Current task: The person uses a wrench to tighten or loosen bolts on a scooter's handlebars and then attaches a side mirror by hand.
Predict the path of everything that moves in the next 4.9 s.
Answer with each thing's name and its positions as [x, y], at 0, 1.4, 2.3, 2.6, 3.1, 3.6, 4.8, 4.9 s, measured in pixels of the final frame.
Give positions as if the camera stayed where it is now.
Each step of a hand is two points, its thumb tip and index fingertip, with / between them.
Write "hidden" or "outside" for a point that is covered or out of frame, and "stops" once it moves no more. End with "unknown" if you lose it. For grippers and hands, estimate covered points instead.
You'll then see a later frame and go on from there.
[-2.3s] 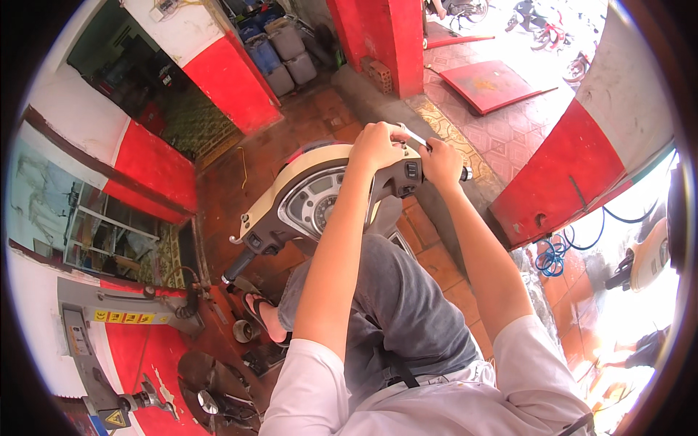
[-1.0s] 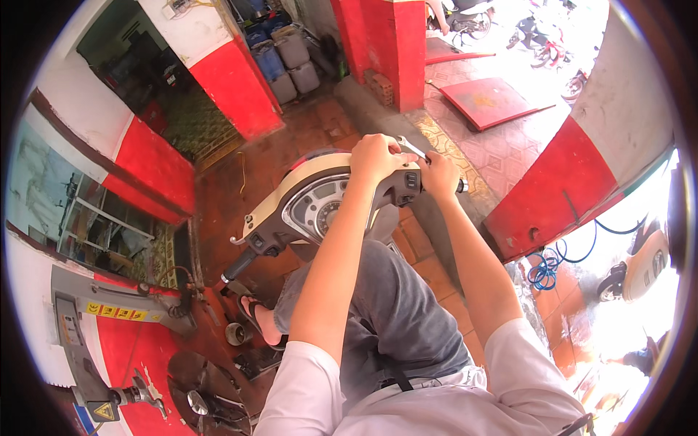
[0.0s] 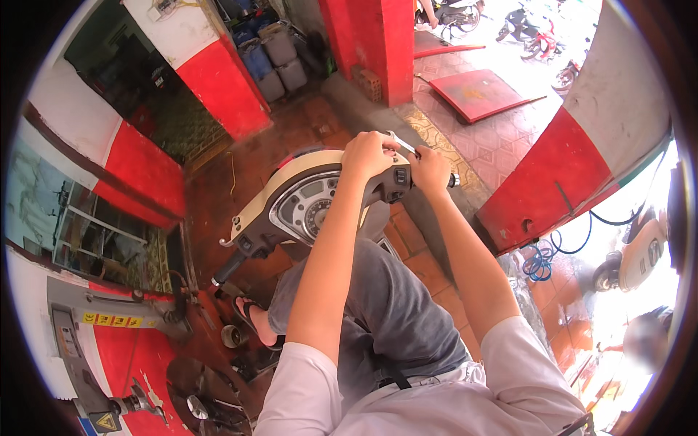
silver combination wrench: [405, 145] [429, 149] [412, 147] [410, 143] [408, 147] [412, 143] [441, 128] [450, 123]
left hand: [399, 153]/[388, 152] [400, 151]/[396, 147] [399, 178]/[379, 158] [399, 178]/[377, 161] [398, 176]/[376, 152] [401, 179]/[376, 153] [414, 177]/[391, 150] [415, 175]/[394, 147]
right hand: [412, 155]/[417, 158] [437, 154]/[442, 158] [421, 149]/[427, 149] [416, 145]/[422, 141] [412, 152]/[417, 149] [433, 188]/[408, 140] [438, 127]/[444, 132] [438, 126]/[448, 133]

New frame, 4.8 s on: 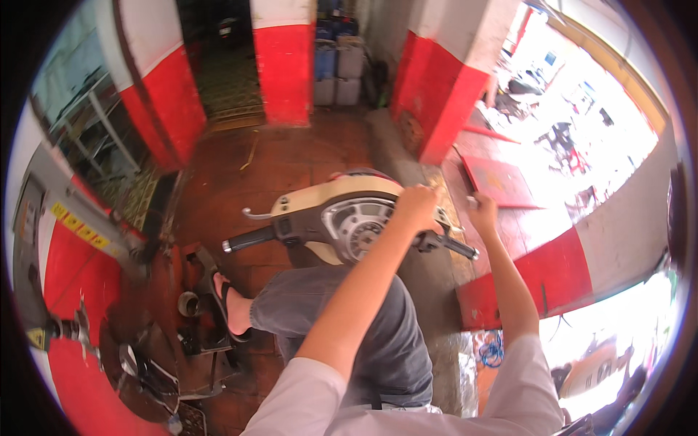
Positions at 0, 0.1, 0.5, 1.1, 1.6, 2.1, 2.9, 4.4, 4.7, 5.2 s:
silver combination wrench: [473, 201] [484, 200] [350, 287] [261, 375] [259, 364] [267, 356] [474, 222] stops
black-stemmed side mirror: [129, 360] [129, 360] [129, 360] [129, 360] [136, 362] [136, 366] [523, 198] [510, 204] [509, 207] [514, 204]
left hand: [440, 232]/[432, 201] [442, 231]/[436, 200] [341, 279]/[330, 268] [173, 392]/[174, 396] [169, 390]/[163, 389] [183, 411]/[173, 406] [443, 204]/[444, 193] [438, 199]/[438, 190] [437, 198]/[438, 190] [504, 344]/[516, 347]
right hand: [471, 198]/[474, 204] [474, 198]/[479, 207] [347, 285]/[332, 282] [269, 379]/[264, 381] [267, 373]/[260, 372] [261, 372]/[252, 360] [499, 188]/[491, 186] [489, 190]/[480, 189] stops

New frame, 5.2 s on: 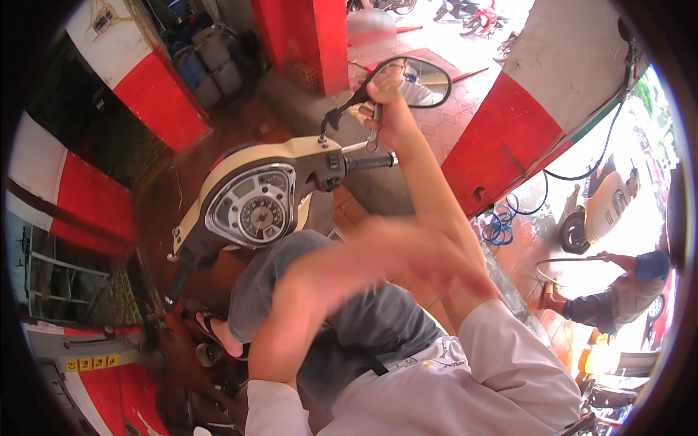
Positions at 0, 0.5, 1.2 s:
black-stemmed side mirror: [406, 84] [403, 80] [403, 107]
left hand: [369, 327]/[461, 279] [407, 427]/[482, 375] [325, 133]/[326, 121]
right hand: [367, 83]/[363, 86] [361, 81]/[354, 82] [352, 106]/[346, 110]

